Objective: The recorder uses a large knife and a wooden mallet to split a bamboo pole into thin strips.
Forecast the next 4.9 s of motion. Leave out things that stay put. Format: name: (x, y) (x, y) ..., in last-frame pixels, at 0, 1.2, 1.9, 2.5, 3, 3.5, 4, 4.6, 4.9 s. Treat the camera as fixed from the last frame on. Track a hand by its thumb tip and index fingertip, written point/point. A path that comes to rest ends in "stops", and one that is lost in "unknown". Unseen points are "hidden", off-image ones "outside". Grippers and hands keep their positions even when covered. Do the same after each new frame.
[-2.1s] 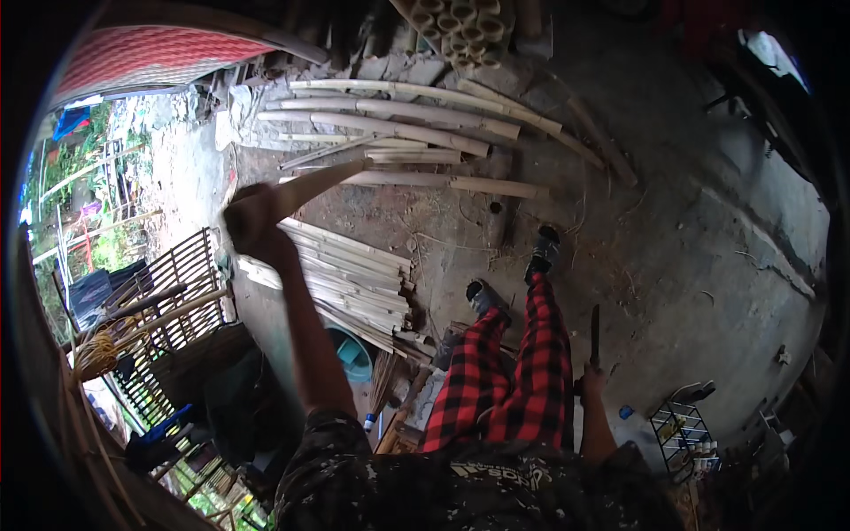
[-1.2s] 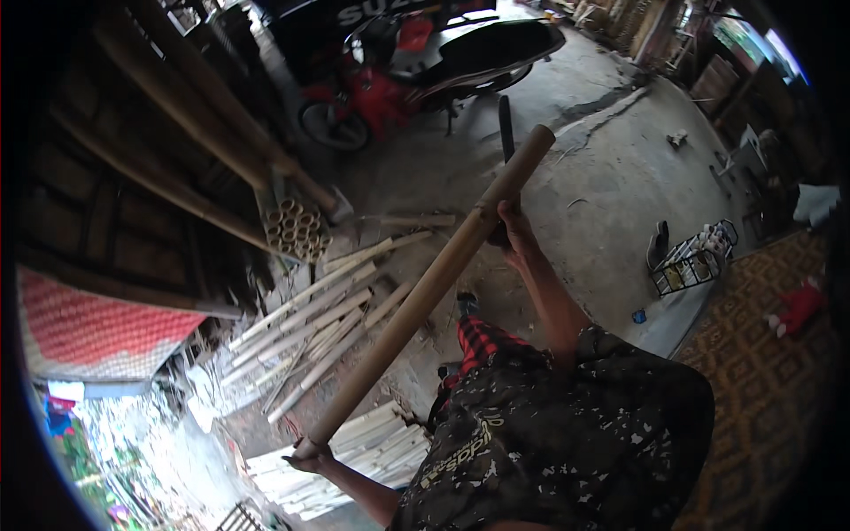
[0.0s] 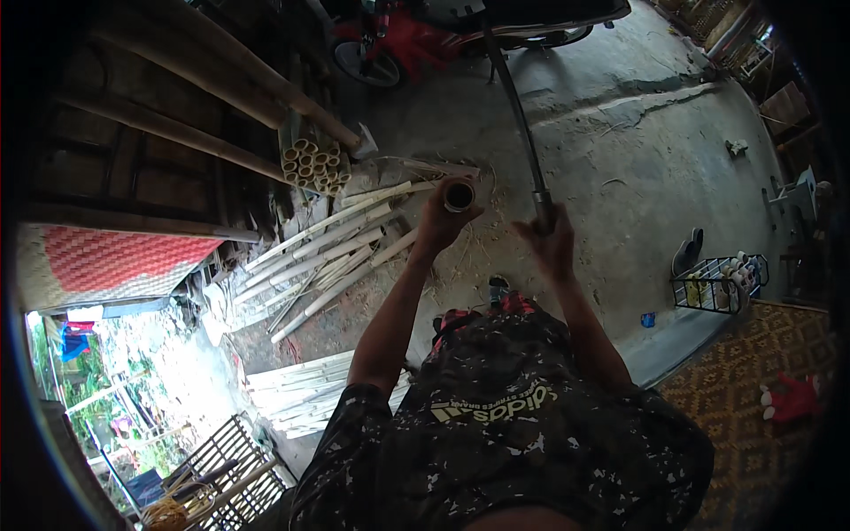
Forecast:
bamboo pole: (458, 199) (457, 180) (456, 179) (477, 167) (476, 160) (447, 136) (389, 154) (377, 221) (401, 270)
large knife: (523, 133) (459, 177) (469, 193) (493, 186) (485, 175) (436, 142) (368, 164) (309, 267) (326, 366)
left hand: (483, 205)/(467, 178) (482, 188)/(464, 173) (449, 83)/(459, 68) (485, 91)/(480, 89) (495, 94)/(496, 89) (419, 185)/(430, 187) (367, 217)/(373, 214) (332, 320)/(348, 313) (367, 376)/(380, 365)
right hand: (516, 221)/(538, 210) (504, 248)/(514, 238) (502, 248)/(514, 240) (513, 231)/(525, 232) (508, 221)/(512, 227) (438, 189)/(443, 194) (472, 214)/(480, 217) (530, 224)/(536, 222) (502, 209)/(510, 211)

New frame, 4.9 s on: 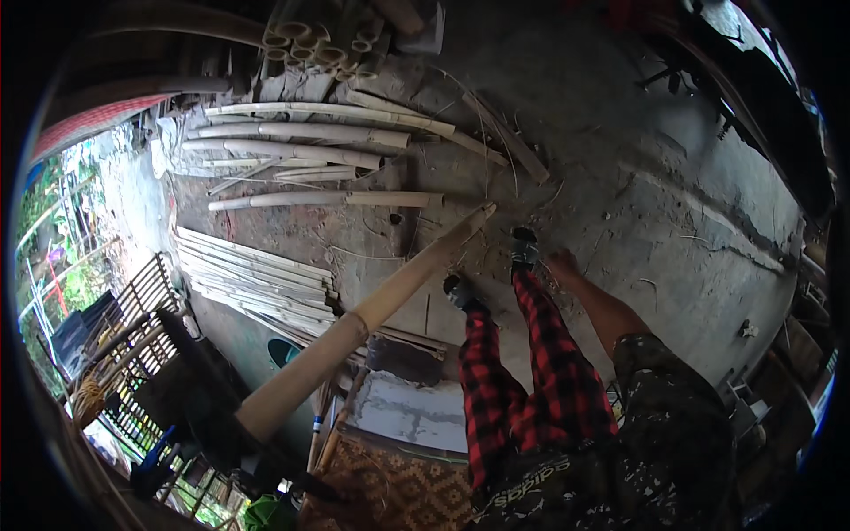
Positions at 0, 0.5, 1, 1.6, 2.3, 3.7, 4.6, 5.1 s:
bamboo pole: (379, 308) (430, 299) (406, 310) (377, 345) (516, 442) (567, 468) (546, 473) (547, 456)
large knife: (259, 449) hidden hidden (322, 344) (494, 439) (549, 472) (542, 477) (529, 458)
wooden mallet stick: (436, 125) (436, 125) (450, 124) (624, 435) hidden outside hidden outside
left hand: (303, 486)/(315, 462) (328, 444)/(341, 427) (321, 463)/(335, 443) (330, 442)/(349, 439) (424, 461)/(424, 421) (501, 491)/(480, 460) (469, 497)/(445, 466) (473, 479)/(447, 451)
right hand: (546, 251)/(552, 254) (513, 164)/(518, 146) (508, 164)/(515, 154) (636, 382)/(640, 380) (603, 484)/(621, 473) (619, 475)/(623, 468) (640, 498)/(644, 484) (609, 469)/(611, 456)

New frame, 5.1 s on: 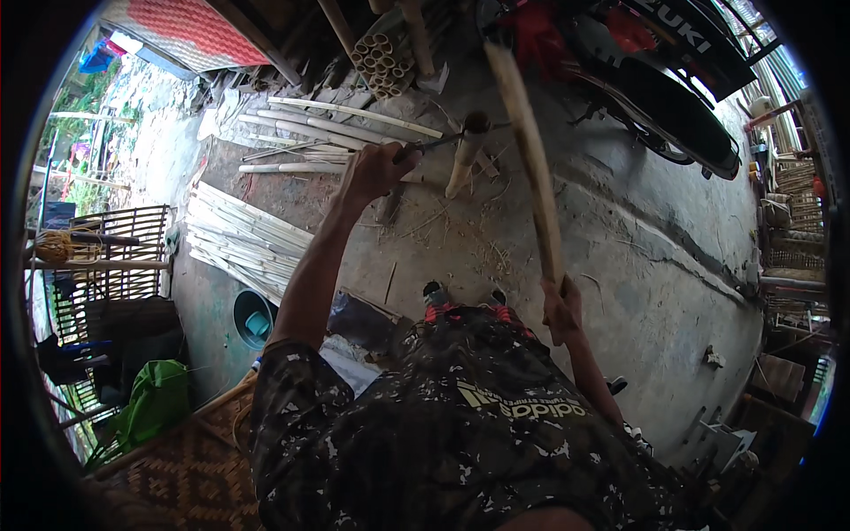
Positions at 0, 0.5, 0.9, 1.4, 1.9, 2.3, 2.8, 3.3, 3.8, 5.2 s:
bamboo pole: (465, 153) (460, 159) (450, 151) (442, 159) (455, 164) (463, 153) (455, 153) (450, 151) (454, 154) (469, 145)
large knife: (452, 137) (440, 151) (431, 144) (430, 153) (437, 159) (445, 153) (437, 155) (432, 157) (430, 162) (445, 158)
wooden mallet stick: (537, 173) (522, 182) (651, 129) (549, 130) (520, 174) (621, 145) (656, 152) (538, 137) (506, 182) (543, 134)
left hand: (417, 157)/(403, 158) (413, 164)/(404, 165) (401, 162)/(390, 167) (401, 172)/(385, 178) (418, 172)/(401, 175) (417, 173)/(403, 175) (411, 173)/(396, 176) (406, 178)/(392, 182) (416, 177)/(398, 183) (428, 172)/(416, 169)
right hand: (547, 278)/(548, 281) (543, 274)/(547, 278) (573, 249)/(572, 249) (556, 255)/(557, 256) (537, 273)/(543, 280) (564, 259)/(562, 260) (587, 224)/(582, 223) (554, 239)/(553, 240) (536, 257)/(540, 259) (558, 232)/(558, 236)

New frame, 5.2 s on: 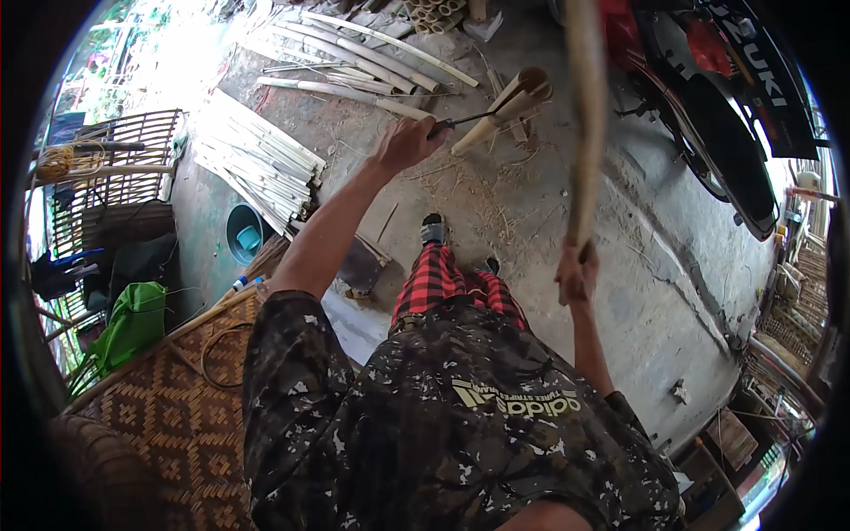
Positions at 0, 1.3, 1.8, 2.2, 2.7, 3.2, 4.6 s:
bamboo pole: (502, 112) (498, 114) (490, 105) (506, 95) (483, 81) (477, 65) (497, 66)
large knife: (471, 118) (462, 125) (450, 123) (459, 117) (442, 115) (434, 115) (440, 128)
wooden mallet stick: (590, 126) (597, 129) (519, 162) (599, 128) (633, 110) (541, 107) (560, 100)
left hand: (447, 130)/(436, 121) (437, 139)/(425, 135) (428, 134)/(419, 131) (430, 129)/(417, 130) (424, 126)/(413, 125) (421, 125)/(410, 125) (422, 139)/(413, 140)
right hand: (570, 239)/(570, 241) (561, 229)/(560, 237) (517, 244)/(524, 250) (532, 218)/(536, 224) (553, 190)/(552, 197) (525, 187)/(529, 196) (519, 177)/(522, 184)

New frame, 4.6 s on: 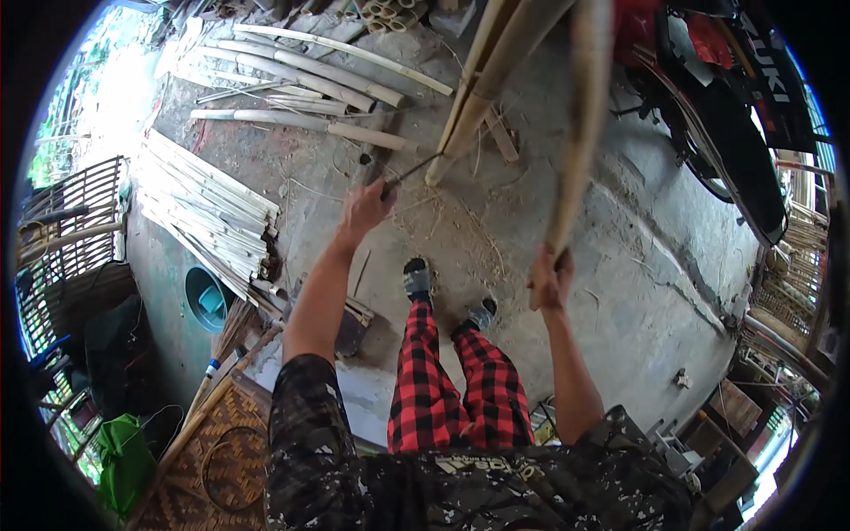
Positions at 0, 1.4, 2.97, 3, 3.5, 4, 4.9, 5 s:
bamboo pole: (489, 73) (491, 73) (436, 270) (439, 268) (459, 253) (457, 251) (408, 229) (402, 231)
large knife: (417, 167) (401, 196) (508, 482) (509, 482) (515, 443) hidden hidden hidden
wooden mallet stick: (586, 126) (501, 199) (511, 294) stops
left hand: (395, 187)/(381, 188) (393, 212)/(383, 215) (452, 143)/(420, 150) (451, 144)/(419, 152) (396, 103)/(373, 127) (381, 91)/(358, 106) (375, 73)/(359, 96) (369, 73)/(355, 97)
right hand: (539, 243)/(539, 246) (506, 260)/(520, 264) (380, 277)/(411, 229) (377, 279)/(407, 234) (375, 269)/(401, 223) (381, 276)/(412, 245) (391, 294)/(428, 283) (391, 296)/(428, 286)

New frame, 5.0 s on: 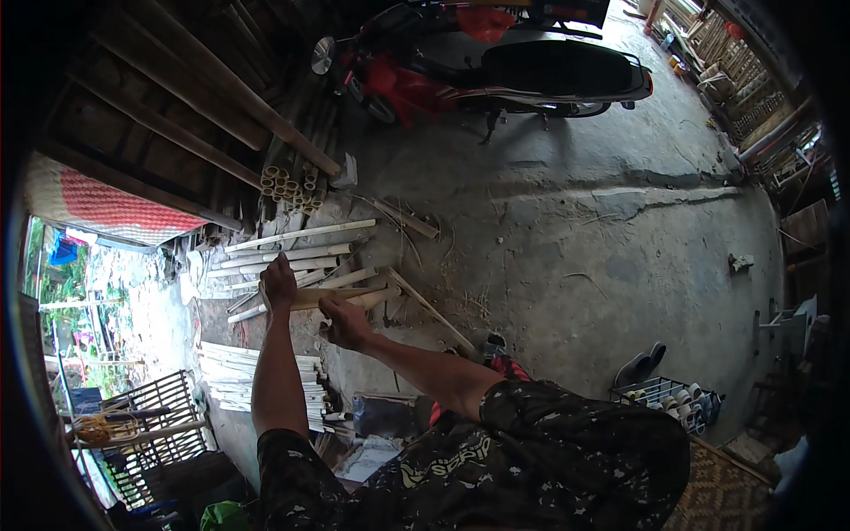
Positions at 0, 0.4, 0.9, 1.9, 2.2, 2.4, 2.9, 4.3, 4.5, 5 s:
bamboo pole: (323, 297) (326, 299) (318, 301) (323, 300) (314, 325) (324, 300) (333, 311) (337, 377) (348, 386) (367, 377)
bamboo half-pole: (365, 301) (371, 304) (367, 306) (424, 299) (472, 295) (499, 287) (506, 295) (468, 243) (470, 259) (452, 249)
left hand: (282, 250)/(288, 260) (284, 250)/(289, 263) (288, 255)/(287, 259) (260, 272)/(261, 280) (253, 279)/(252, 285) (265, 265)/(268, 273) (290, 268)/(296, 282) (271, 420)/(288, 425) (273, 442)/(289, 446) (269, 436)/(281, 441)
right hand: (325, 321)/(329, 307) (331, 326)/(334, 310) (341, 329)/(343, 314) (425, 309)/(426, 290) (533, 285)/(540, 272) (565, 279)/(570, 274) (588, 273)/(585, 267) (551, 264)/(553, 271) (567, 265)/(575, 276) (444, 321)/(446, 321)

